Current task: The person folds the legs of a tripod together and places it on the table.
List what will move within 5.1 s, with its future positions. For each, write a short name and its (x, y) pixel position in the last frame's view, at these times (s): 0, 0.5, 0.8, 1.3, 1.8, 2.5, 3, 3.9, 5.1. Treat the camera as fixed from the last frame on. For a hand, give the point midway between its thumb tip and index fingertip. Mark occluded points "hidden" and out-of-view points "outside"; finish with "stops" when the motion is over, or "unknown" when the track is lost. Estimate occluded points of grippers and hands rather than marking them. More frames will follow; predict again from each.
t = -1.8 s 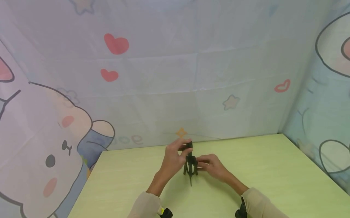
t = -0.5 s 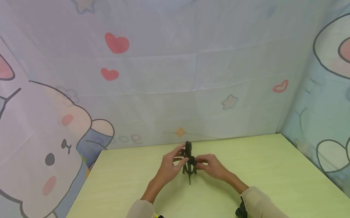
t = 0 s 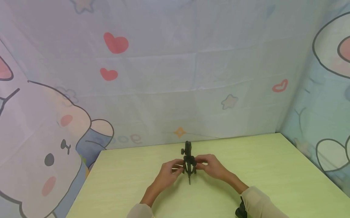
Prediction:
left hand: (183, 161) (183, 166) (184, 167) (185, 169) (187, 171) stops
right hand: (190, 161) (190, 165) (190, 165) (193, 165) (194, 173) stops

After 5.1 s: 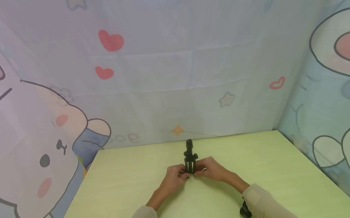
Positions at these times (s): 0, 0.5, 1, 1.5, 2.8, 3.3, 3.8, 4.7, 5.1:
left hand: (187, 169) (185, 169) (187, 169) (188, 168) (188, 169) (188, 168) (189, 168) (189, 160) (191, 142)

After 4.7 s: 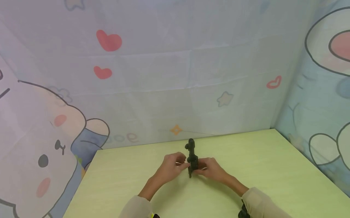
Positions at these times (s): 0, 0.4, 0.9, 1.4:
small black tripod: (192, 159) (192, 159) (191, 159) (187, 154)
left hand: (187, 159) (189, 141) (190, 142) (176, 142)
right hand: (190, 166) (189, 166) (189, 166) (194, 157)

